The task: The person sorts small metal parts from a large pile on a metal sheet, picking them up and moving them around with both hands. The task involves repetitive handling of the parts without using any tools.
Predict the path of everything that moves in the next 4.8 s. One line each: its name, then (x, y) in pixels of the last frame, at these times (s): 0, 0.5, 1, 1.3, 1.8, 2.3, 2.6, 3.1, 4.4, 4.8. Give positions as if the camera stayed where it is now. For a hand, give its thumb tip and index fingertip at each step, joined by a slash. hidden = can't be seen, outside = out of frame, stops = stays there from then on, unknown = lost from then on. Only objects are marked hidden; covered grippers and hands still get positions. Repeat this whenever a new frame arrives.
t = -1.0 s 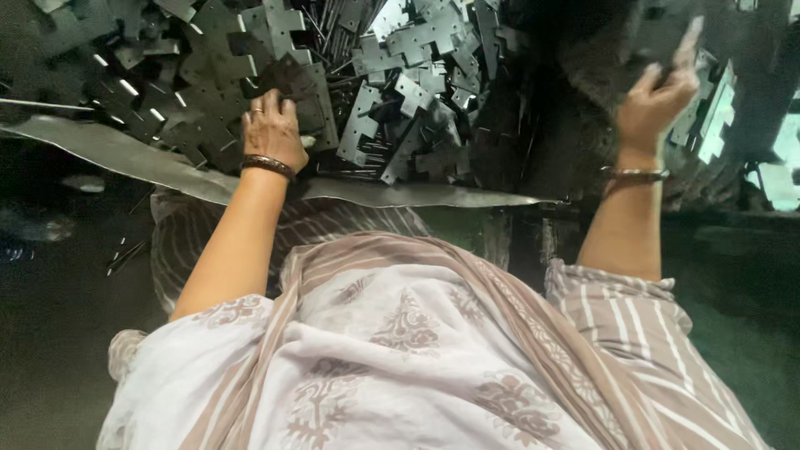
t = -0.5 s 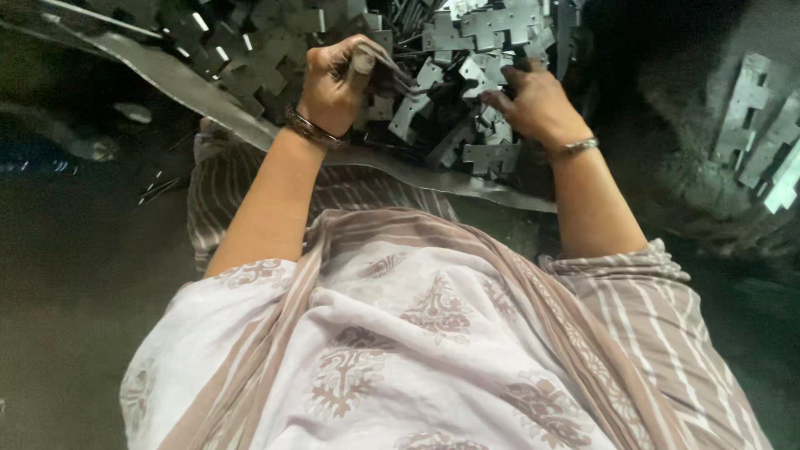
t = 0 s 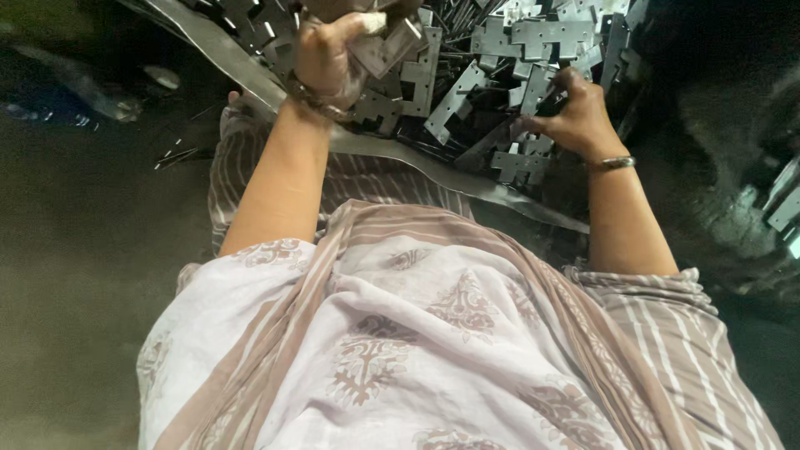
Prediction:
notched steel hinge leaf: (388, 45) (431, 58) (390, 74) (458, 90) hidden hidden hidden hidden hidden hidden
notched steel hinge leaf: (539, 91) (592, 111) (524, 75) (478, 134) hidden hidden hidden hidden hidden hidden
notched steel hinge leaf: hidden hidden hidden hidden (371, 78) (369, 57) (367, 43) (373, 82) (424, 93) outside
left hand: (374, 24)/(381, 14) (464, 75)/(466, 66) (393, 63)/(410, 52) (465, 101)/(473, 105) (357, 103)/(369, 97) (357, 57)/(351, 22) (372, 48)/(350, 15) (385, 117)/(385, 83) (436, 88)/(460, 106) (430, 119)/(444, 81)
right hand: (526, 119)/(555, 85) (603, 122)/(599, 106) (518, 101)/(529, 56) (479, 157)/(473, 104) (796, 162)/outside (515, 117)/(542, 89) (536, 111)/(553, 83) (513, 117)/(546, 80) (450, 164)/(447, 103) (785, 138)/outside

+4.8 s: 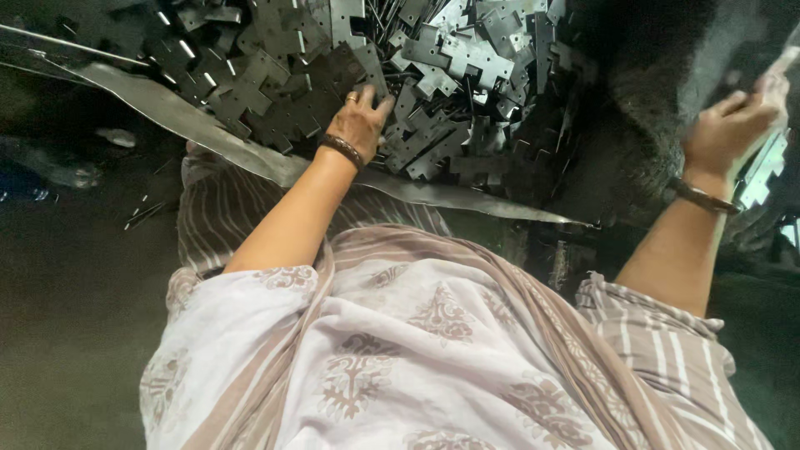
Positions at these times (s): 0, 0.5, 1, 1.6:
notched steel hinge leaf: (372, 94) (389, 98) (347, 60) (306, 61)
left hand: (382, 138)/(388, 101) (347, 90)/(352, 68) (368, 99)/(357, 59) (346, 71)/(355, 70)
right hand: (713, 104)/(744, 65) (495, 91)/(489, 52) (519, 86)/(517, 80) (518, 85)/(523, 56)

